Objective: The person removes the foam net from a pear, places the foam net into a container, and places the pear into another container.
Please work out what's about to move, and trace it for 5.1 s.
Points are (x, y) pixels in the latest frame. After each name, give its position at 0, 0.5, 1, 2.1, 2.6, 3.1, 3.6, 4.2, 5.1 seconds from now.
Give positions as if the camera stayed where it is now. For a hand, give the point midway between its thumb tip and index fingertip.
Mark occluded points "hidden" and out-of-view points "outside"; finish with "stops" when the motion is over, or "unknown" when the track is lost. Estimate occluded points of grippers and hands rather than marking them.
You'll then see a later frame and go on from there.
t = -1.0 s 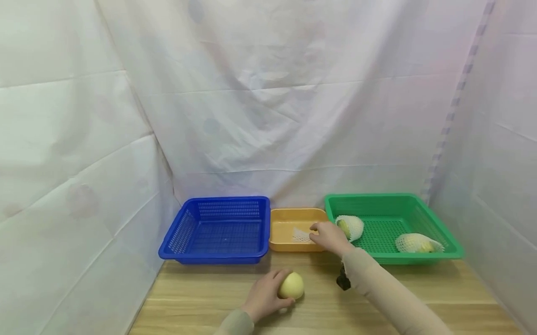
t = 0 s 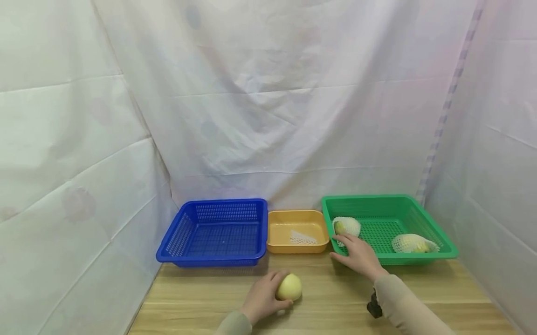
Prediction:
bare yellow pear: (289, 288) (290, 288) (293, 289) (287, 274) (279, 270) (272, 261) (263, 246) (253, 230) (249, 223)
left hand: (291, 290) (291, 289) (295, 292) (289, 278) (280, 273) (273, 261) (265, 248) (255, 232) (250, 226)

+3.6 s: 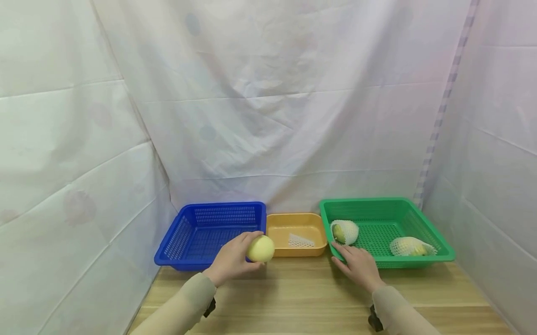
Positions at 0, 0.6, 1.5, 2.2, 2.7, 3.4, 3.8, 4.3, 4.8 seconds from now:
bare yellow pear: (261, 249) (251, 233) (247, 226) (244, 239) (245, 245) stops
left hand: (262, 251) (253, 235) (249, 229) (245, 241) (247, 248) stops

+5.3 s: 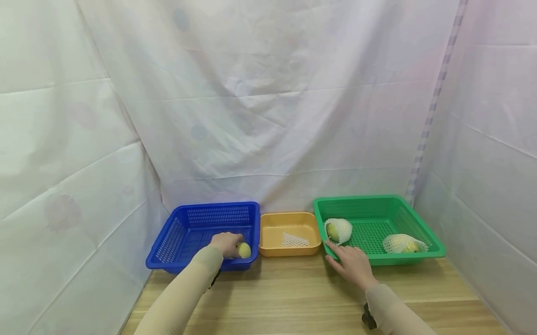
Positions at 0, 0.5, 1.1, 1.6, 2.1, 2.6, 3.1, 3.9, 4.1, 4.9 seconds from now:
left hand: (242, 253) (241, 247) (247, 248) (252, 262) stops
right hand: (327, 253) (327, 253) (327, 252) (328, 253) (327, 253) (330, 250) (351, 239) (386, 234) (389, 236) (399, 244)

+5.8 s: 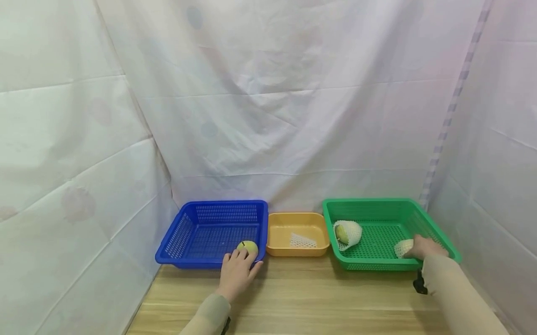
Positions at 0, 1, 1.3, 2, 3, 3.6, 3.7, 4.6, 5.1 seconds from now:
pear in foam net: (409, 248) (409, 248) (408, 248) (408, 247) (405, 243) (401, 240) (400, 239) (388, 232) (380, 231)
right hand: (410, 250) (410, 251) (409, 248) (410, 248) (408, 241) (404, 237) (403, 237) (389, 230) (382, 228)

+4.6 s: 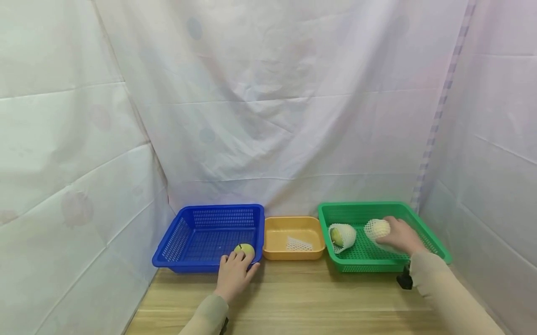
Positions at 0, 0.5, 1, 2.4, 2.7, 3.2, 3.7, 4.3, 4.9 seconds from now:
pear in foam net: (380, 233) (373, 230) (368, 232) (348, 242) (344, 244) (338, 248) (328, 253) (317, 261) (307, 270)
right hand: (382, 231) (375, 230) (369, 231) (348, 241) (344, 243) (337, 247) (328, 253) (318, 260) (309, 271)

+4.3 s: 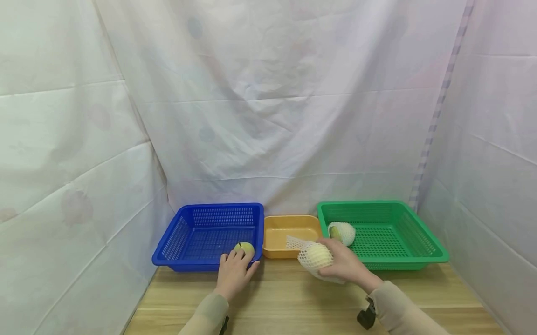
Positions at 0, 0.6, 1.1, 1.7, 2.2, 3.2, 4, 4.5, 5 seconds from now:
pear in foam net: (317, 259) (307, 268) (302, 278) (297, 286) (295, 290) (297, 290) (300, 288) stops
left hand: (256, 262) (256, 262) (256, 261) (256, 262) (256, 262) (271, 271) (280, 286) (285, 286) (292, 289)
right hand: (318, 258) (309, 269) (304, 280) (298, 289) (295, 291) (296, 290) (300, 289) stops

